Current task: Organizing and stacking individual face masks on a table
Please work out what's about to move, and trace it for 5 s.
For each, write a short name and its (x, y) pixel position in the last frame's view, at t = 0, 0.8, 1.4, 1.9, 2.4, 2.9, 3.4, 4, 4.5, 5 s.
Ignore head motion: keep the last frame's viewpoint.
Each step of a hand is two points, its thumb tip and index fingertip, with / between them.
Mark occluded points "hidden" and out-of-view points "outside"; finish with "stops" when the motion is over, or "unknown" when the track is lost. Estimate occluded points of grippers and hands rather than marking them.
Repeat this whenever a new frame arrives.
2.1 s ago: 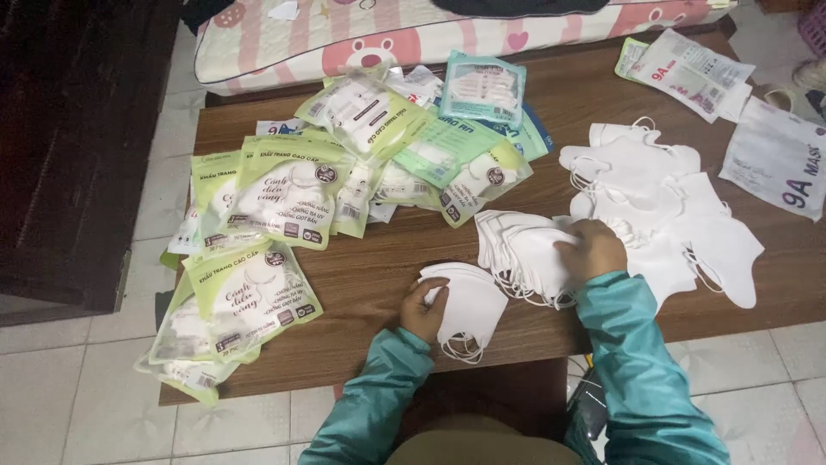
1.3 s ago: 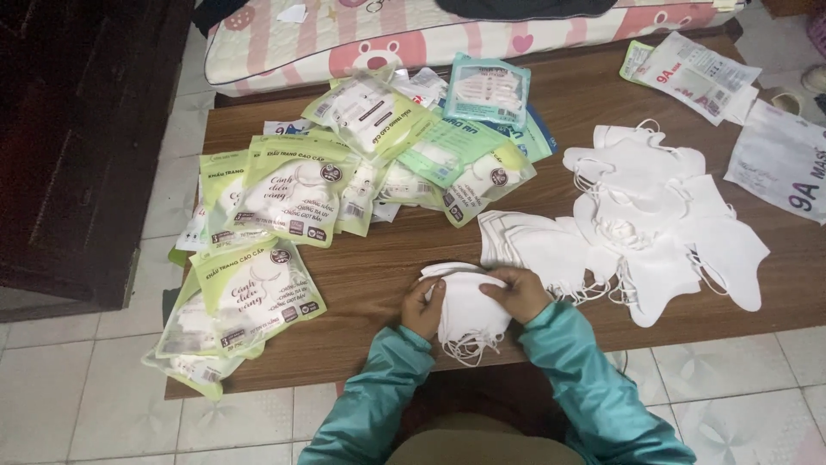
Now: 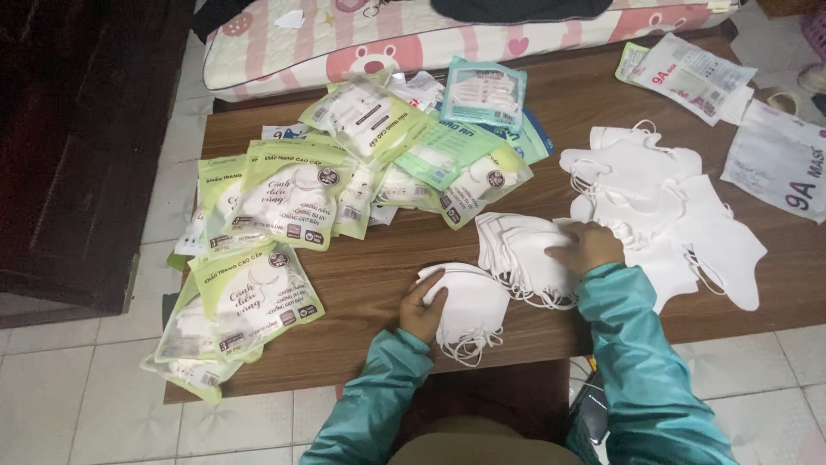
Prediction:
right hand: (546, 248)/(565, 229) (491, 271)/(498, 261) (547, 243)/(558, 232) (491, 281)/(493, 267) (552, 227)/(553, 219) (544, 243)/(552, 232) (556, 238)/(564, 231) (465, 303)/(472, 286) (537, 257)/(554, 238) (513, 280)/(517, 262)

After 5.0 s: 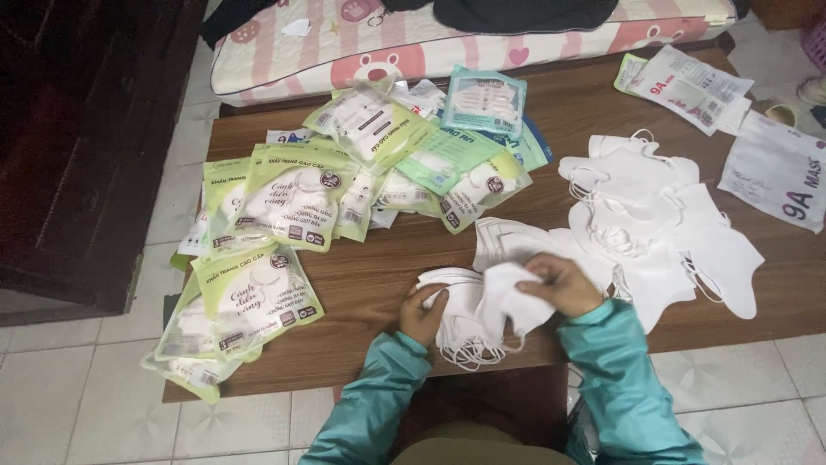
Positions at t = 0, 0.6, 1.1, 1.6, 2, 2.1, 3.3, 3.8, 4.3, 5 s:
left hand: (446, 293)/(447, 285) (449, 293)/(448, 287) (448, 293)/(448, 286) (444, 289)/(448, 286) (447, 292)/(448, 286) (447, 292)/(448, 286) (456, 308)/(435, 273) (447, 295)/(454, 287) (449, 292)/(440, 279) (451, 296)/(451, 285)
right hand: (514, 286)/(519, 268) (527, 253)/(535, 235) (550, 242)/(553, 235) (505, 280)/(504, 269) (531, 255)/(546, 233) (534, 255)/(550, 231) (524, 250)/(531, 238) (563, 235)/(568, 230) (486, 290)/(487, 279) (532, 254)/(550, 234)

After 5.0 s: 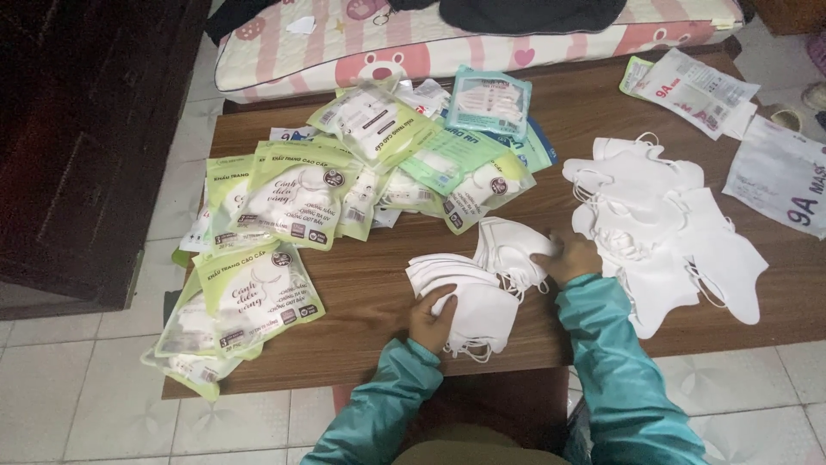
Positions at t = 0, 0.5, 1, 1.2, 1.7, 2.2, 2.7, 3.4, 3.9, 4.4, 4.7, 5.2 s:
pile of folded white face masks: (512, 249) (512, 249) (512, 249) (512, 249) (512, 249) (512, 249) (512, 249) (512, 249) (512, 249) (513, 254) (513, 253) (557, 259)
right hand: (535, 256)/(554, 235) (533, 254)/(550, 236) (538, 255)/(546, 244) (496, 292)/(500, 282) (529, 265)/(546, 242) (555, 252)/(559, 244) (505, 277)/(509, 254) (541, 242)/(551, 234) (485, 311)/(491, 286) (517, 256)/(539, 235) (522, 254)/(533, 243) (580, 254)/(591, 240)

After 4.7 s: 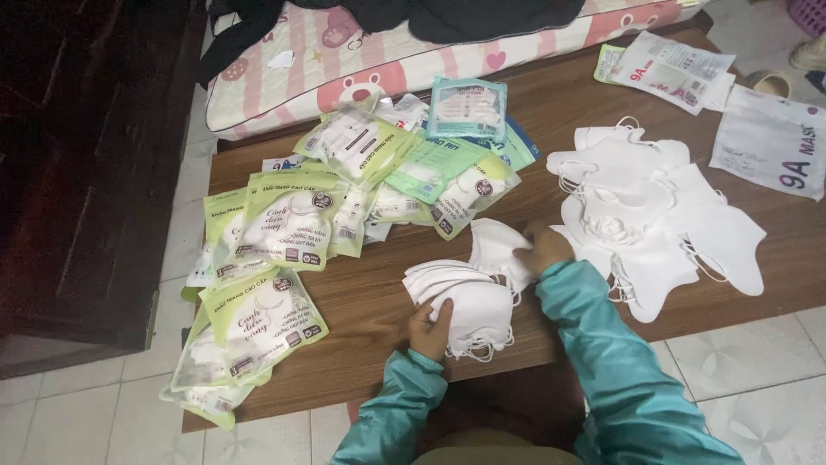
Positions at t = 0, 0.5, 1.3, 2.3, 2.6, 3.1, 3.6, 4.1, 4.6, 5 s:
stack of white face masks: (467, 304) (478, 302) (501, 297) (491, 296) (484, 295) (487, 299) (483, 302) (487, 298) (438, 288) (438, 288)
pile of folded white face masks: (499, 249) (545, 250) (552, 248) (552, 248) (552, 248) (552, 248) (545, 247) (542, 274) (489, 311) (483, 311)
left hand: (451, 298)/(453, 292) (454, 298)/(453, 291) (457, 298)/(457, 292) (450, 299)/(458, 298) (438, 296)/(457, 295) (460, 299)/(459, 296) (461, 297)/(460, 292) (445, 282)/(453, 279) (456, 295)/(470, 288) (449, 295)/(463, 293)
right hand: (514, 250)/(524, 237) (571, 243)/(580, 227) (502, 280)/(512, 265) (503, 301)/(502, 292) (507, 296)/(507, 288) (512, 279)/(510, 264) (565, 250)/(578, 234) (557, 263)/(564, 244) (508, 299)/(516, 286) (523, 301)/(532, 276)

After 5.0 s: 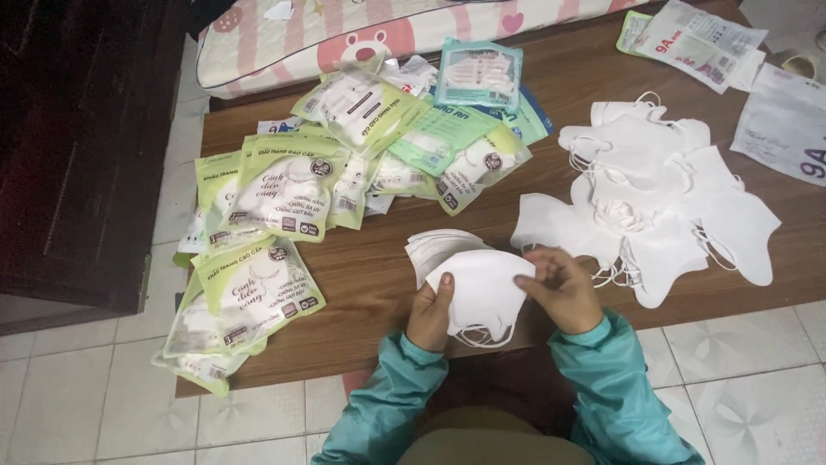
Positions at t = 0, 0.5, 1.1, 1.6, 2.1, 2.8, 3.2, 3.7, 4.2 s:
pile of folded white face masks: (480, 289) (479, 290) (405, 279) (408, 282) (429, 286) (409, 281) (405, 282) (410, 285) (437, 295)
left hand: (446, 271)/(461, 270) (423, 268)/(444, 263) (391, 277)/(344, 259) (394, 277)/(396, 266) (419, 284)/(392, 258) (395, 281)/(382, 264) (389, 281)/(378, 265) (393, 280)/(390, 267) (421, 289)/(394, 262)
right hand: (521, 280)/(532, 256) (519, 275)/(528, 264) (503, 284)/(514, 259) (550, 274)/(549, 252) (498, 273)/(512, 254) (492, 282)/(501, 261) (490, 283)/(496, 268) (528, 272)/(531, 262) (482, 282)/(492, 260)

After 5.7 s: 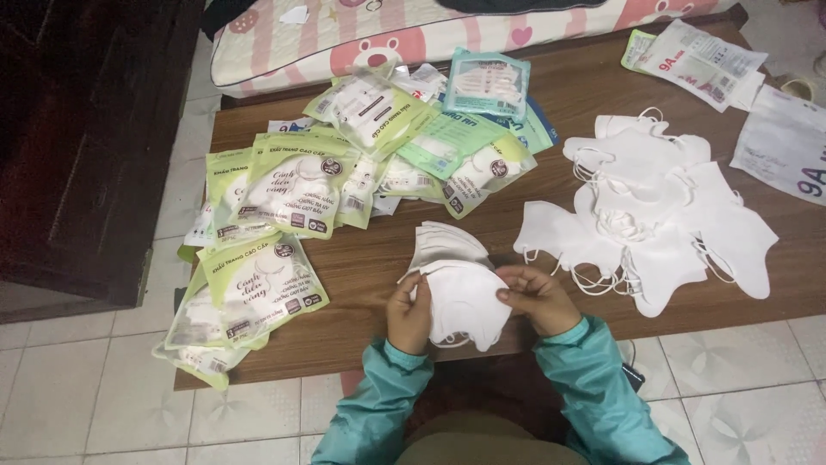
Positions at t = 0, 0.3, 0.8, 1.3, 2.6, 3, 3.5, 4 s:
stack of white face masks: (449, 245) (449, 245) (449, 245) (449, 245) (457, 262) (486, 257) stops
pile of folded white face masks: (454, 298) (436, 294) (443, 295) (414, 287) (391, 289) (411, 293) (421, 295) (445, 303)
left hand: (419, 279)/(429, 274) (406, 277)/(412, 276) (426, 285)/(413, 277) (393, 283)/(390, 265) (365, 280)/(362, 270) (383, 280)/(383, 271) (397, 282)/(399, 274) (425, 283)/(426, 280)
right hand: (498, 294)/(497, 273) (517, 292)/(517, 274) (478, 287)/(480, 274) (493, 284)/(507, 258) (485, 276)/(496, 262) (520, 262)/(537, 246) (546, 251)/(550, 245) (479, 281)/(484, 268)

